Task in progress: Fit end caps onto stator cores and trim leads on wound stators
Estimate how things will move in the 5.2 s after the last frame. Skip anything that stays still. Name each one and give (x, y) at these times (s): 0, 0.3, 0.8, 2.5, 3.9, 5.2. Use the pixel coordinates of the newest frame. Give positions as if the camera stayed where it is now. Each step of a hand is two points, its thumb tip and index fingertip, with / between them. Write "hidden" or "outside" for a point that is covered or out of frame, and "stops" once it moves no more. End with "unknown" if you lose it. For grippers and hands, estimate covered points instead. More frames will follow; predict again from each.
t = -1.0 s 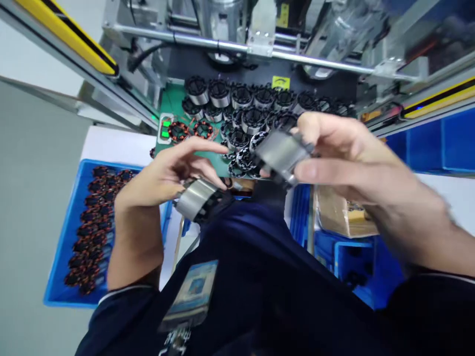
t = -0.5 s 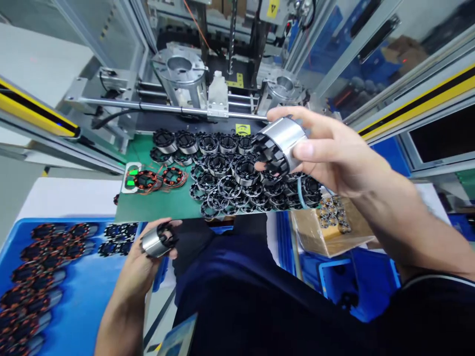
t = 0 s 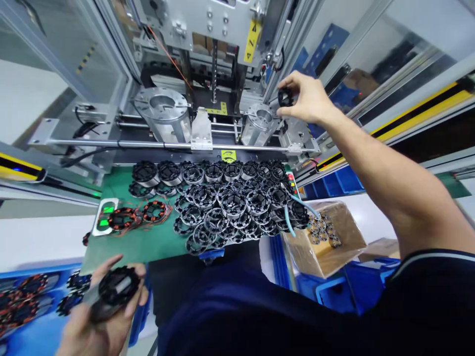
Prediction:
steel stator with black end caps: (286, 96) (270, 108) (267, 108) hidden (264, 116) (264, 116)
steel stator with black end caps: (131, 282) (128, 274) (126, 271) (92, 317) (55, 269) (164, 91)
right hand: (273, 115)/(273, 91) (266, 125)/(262, 106) (267, 123)/(261, 104) (122, 188)/(129, 169) (103, 260)/(78, 225) (179, 115)/(163, 87)

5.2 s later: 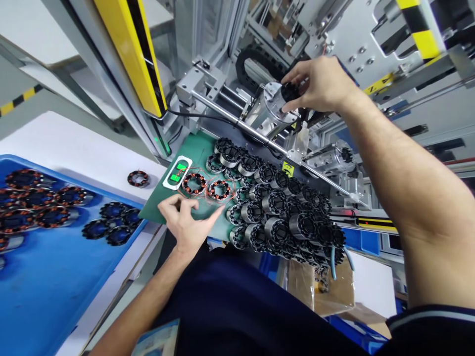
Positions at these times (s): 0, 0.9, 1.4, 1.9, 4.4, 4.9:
steel stator with black end caps: (290, 92) (282, 96) (278, 99) stops
left hand: (217, 203)/(197, 209) (202, 205)/(195, 202) (192, 207)/(188, 207) (189, 203)/(175, 196) (311, 273)/(311, 267) (348, 301)/(341, 307)
right hand: (279, 115)/(281, 85) (263, 52)/(252, 68) (331, 117)/(319, 127) (356, 228)/(338, 222) outside/(347, 350) outside

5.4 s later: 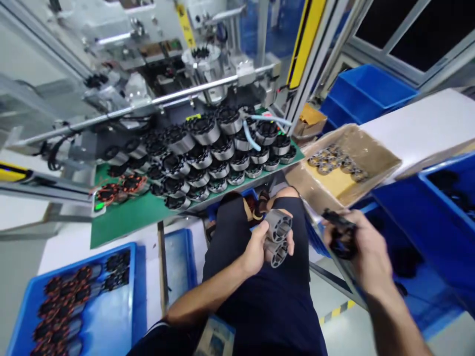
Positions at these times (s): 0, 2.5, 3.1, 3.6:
black plastic end cap: (343, 244) (248, 244) (247, 245) (252, 234)
right hand: (359, 230)/(324, 223) (233, 274)/(242, 231) (243, 271)/(248, 234) (237, 265)/(249, 225)

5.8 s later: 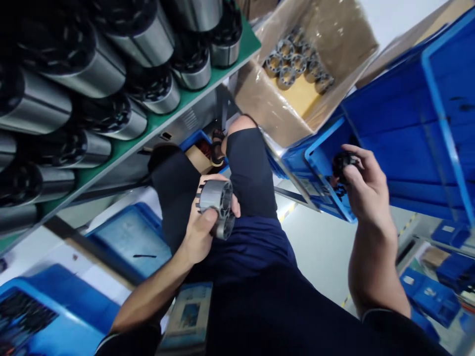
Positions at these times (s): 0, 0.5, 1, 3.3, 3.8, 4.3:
steel stator core: (215, 196) (184, 214) (169, 223) hidden hidden hidden
steel stator core: (224, 225) (199, 255) (185, 265) hidden hidden hidden
black plastic end cap: (200, 197) (167, 220) (152, 230) hidden hidden hidden
black plastic end cap: (345, 165) (200, 219) (184, 226) hidden hidden hidden
black plastic end cap: hidden (220, 224) (199, 238) (205, 230) stops
left hand: (214, 204)/(229, 185) (184, 226)/(201, 189) (162, 235)/(184, 197) unknown
right hand: (337, 165)/(336, 146) (204, 244)/(182, 203) (187, 258)/(151, 215) (216, 250)/(196, 223) (218, 249)/(196, 231) (224, 253)/(176, 256)

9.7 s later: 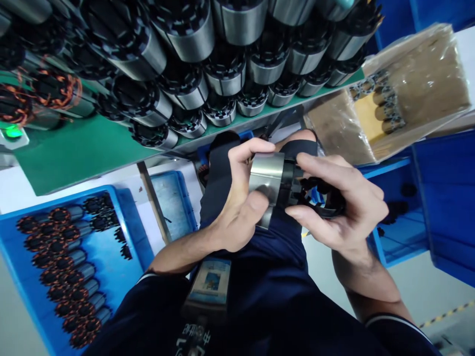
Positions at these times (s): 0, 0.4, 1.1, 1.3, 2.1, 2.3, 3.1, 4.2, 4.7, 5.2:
steel stator core: (266, 178) (259, 176) (252, 159) (253, 160) (229, 164) (226, 163) (253, 164) (244, 192) (261, 208) (277, 222)
steel stator core: (264, 217) (257, 216) (262, 200) (262, 199) (247, 201) (246, 200) (258, 203) (259, 222) (271, 208) (281, 198)
black plastic end cap: (289, 183) (280, 180) (270, 157) (269, 158) (246, 160) (245, 158) (268, 163) hidden hidden hidden
black plastic end cap: (322, 196) (310, 196) (334, 186) (310, 183) (268, 199) (264, 198) (271, 204) hidden hidden hidden
left hand: (265, 187)/(269, 145) (264, 186)/(269, 147) (249, 142)/(277, 156) (238, 137)/(281, 155) (208, 150)/(249, 160) (199, 149)/(247, 163) (240, 143)/(272, 155) (254, 170)/(270, 169) unknown
right hand: (280, 207)/(298, 152) (269, 209)/(287, 154) (334, 192)/(302, 164) (317, 192)/(292, 158) (276, 230)/(271, 192) (263, 219)/(267, 192) (261, 226)/(277, 196) (254, 232)/(262, 199) (341, 175)/(348, 171) (377, 181)/(379, 175)

